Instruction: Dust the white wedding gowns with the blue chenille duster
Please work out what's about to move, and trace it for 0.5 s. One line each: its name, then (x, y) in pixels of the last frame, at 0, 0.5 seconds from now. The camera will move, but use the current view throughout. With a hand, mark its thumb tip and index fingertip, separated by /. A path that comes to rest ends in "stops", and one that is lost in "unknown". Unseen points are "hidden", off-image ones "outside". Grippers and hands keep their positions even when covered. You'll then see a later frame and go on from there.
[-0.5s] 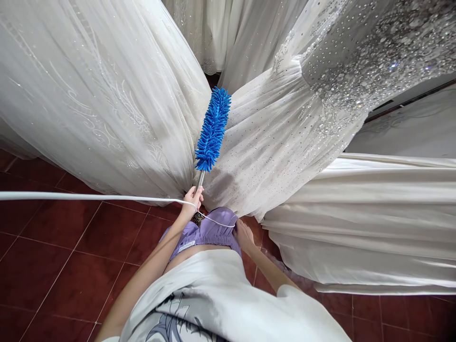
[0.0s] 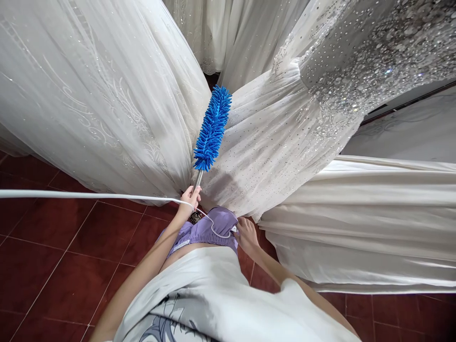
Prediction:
smartphone in a pale case: (237, 231) (248, 224)
right hand: (237, 232)/(233, 226) (250, 227)/(245, 220)

